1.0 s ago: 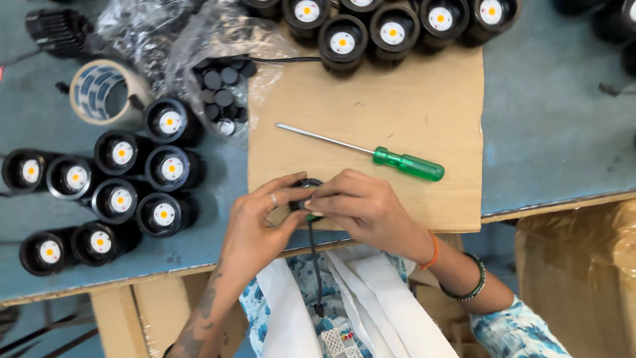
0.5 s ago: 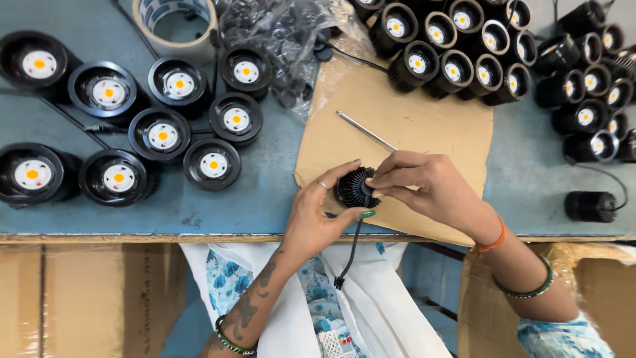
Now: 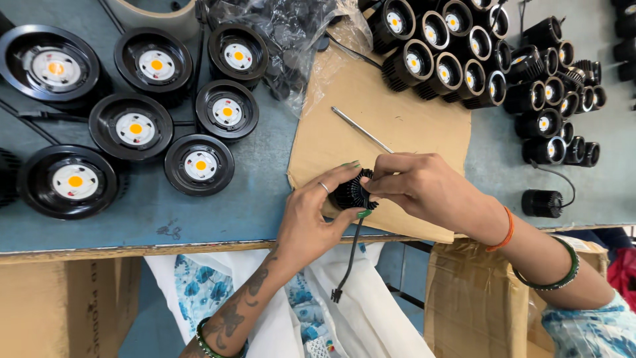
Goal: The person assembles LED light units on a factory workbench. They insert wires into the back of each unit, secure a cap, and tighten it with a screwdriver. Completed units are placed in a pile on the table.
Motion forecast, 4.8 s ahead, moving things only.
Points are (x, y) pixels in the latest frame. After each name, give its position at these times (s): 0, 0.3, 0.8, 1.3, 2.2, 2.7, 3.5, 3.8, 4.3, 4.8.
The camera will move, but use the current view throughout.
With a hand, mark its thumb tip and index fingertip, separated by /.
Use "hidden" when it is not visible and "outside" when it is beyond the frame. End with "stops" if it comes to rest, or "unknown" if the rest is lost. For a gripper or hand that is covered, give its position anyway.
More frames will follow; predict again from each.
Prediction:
green-handled screwdriver: (376, 140) (376, 140) (376, 140) (376, 140) (376, 140) (383, 148) (502, 195) (500, 178) (498, 176) (500, 185)
left hand: (358, 209)/(356, 167) (354, 202)/(354, 168) (361, 186)/(352, 166) (354, 191)/(366, 176) (354, 192)/(363, 176) (347, 192)/(365, 176) (356, 189)/(368, 174) (358, 188)/(371, 175) (361, 196)/(372, 177) (365, 201)/(373, 174)
right hand: (378, 197)/(367, 190) (375, 192)/(368, 185) (373, 190)/(358, 156) (367, 195)/(353, 159) (366, 192)/(359, 167) (393, 165)/(395, 150) (523, 193)/(460, 204) (488, 177)/(439, 191) (471, 171)/(430, 180) (446, 168)/(429, 194)

